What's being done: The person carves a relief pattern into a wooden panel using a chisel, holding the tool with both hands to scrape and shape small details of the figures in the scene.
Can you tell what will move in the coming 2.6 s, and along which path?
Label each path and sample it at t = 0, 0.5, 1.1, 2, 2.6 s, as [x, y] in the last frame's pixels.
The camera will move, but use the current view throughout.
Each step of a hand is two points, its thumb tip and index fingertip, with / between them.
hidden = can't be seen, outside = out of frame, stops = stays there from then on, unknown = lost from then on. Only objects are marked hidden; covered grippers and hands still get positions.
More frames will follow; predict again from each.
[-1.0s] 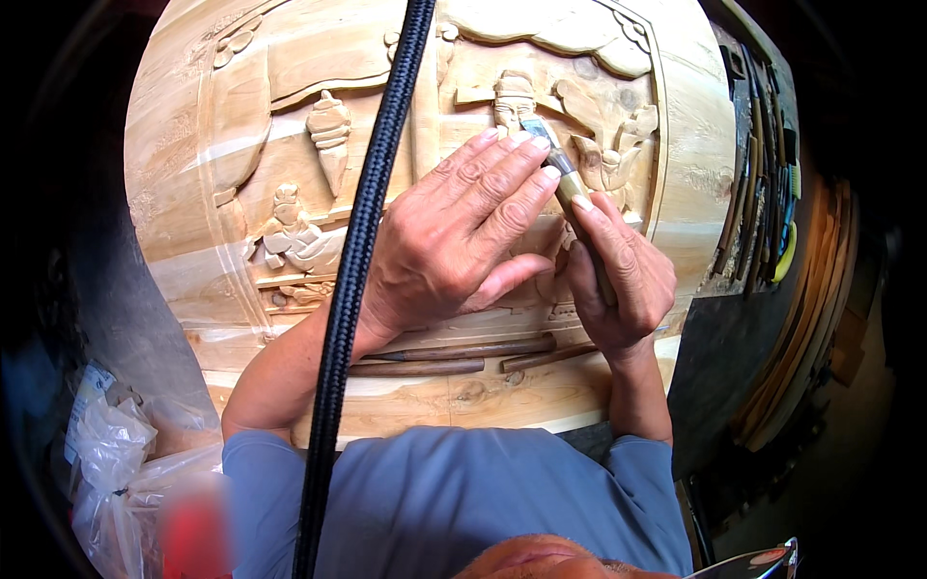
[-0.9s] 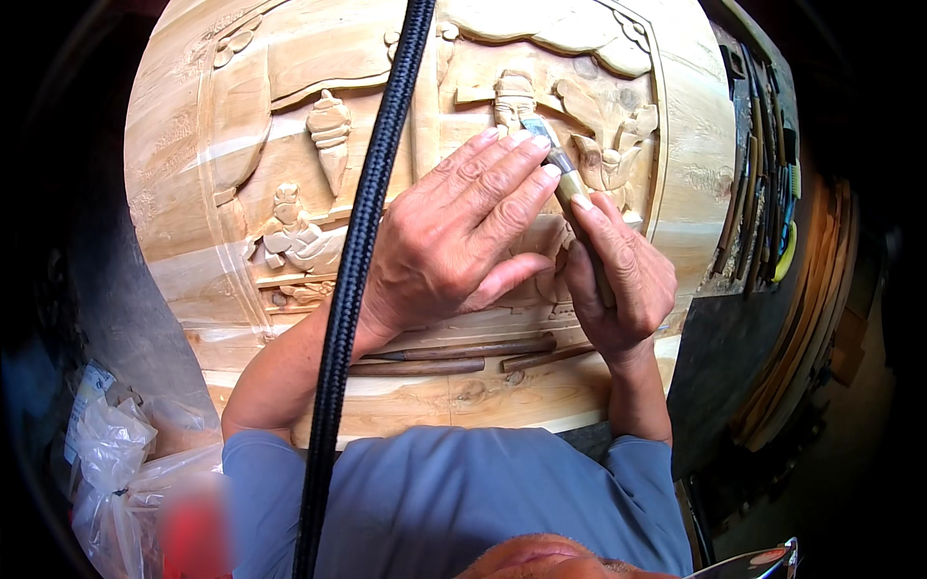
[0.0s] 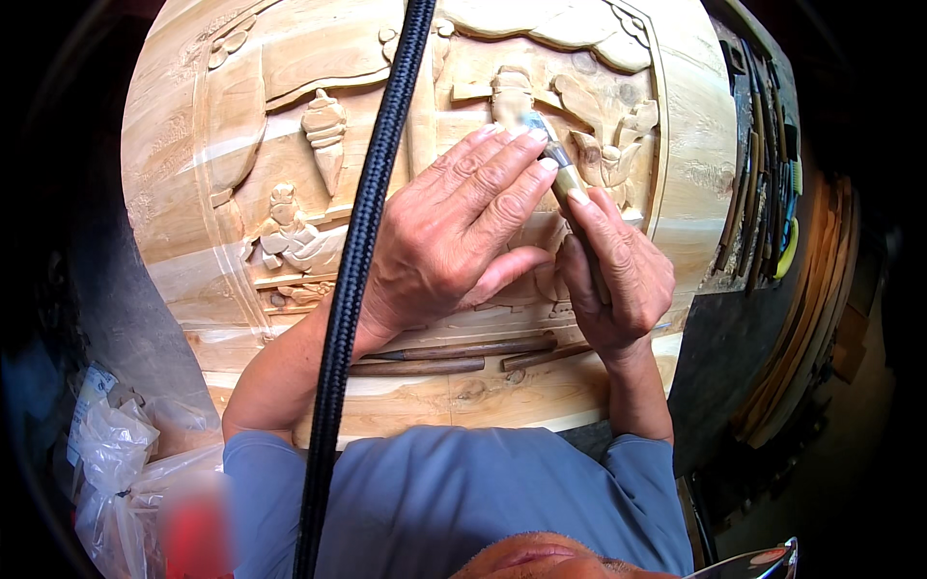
flat chisel with olive wooden handle: [572, 193] [571, 188] [575, 265] [659, 174] [630, 124]
right hand: [566, 229]/[572, 195] [563, 228]/[572, 194] [595, 296]/[582, 250] [671, 149]/[641, 143] [630, 100]/[599, 105]

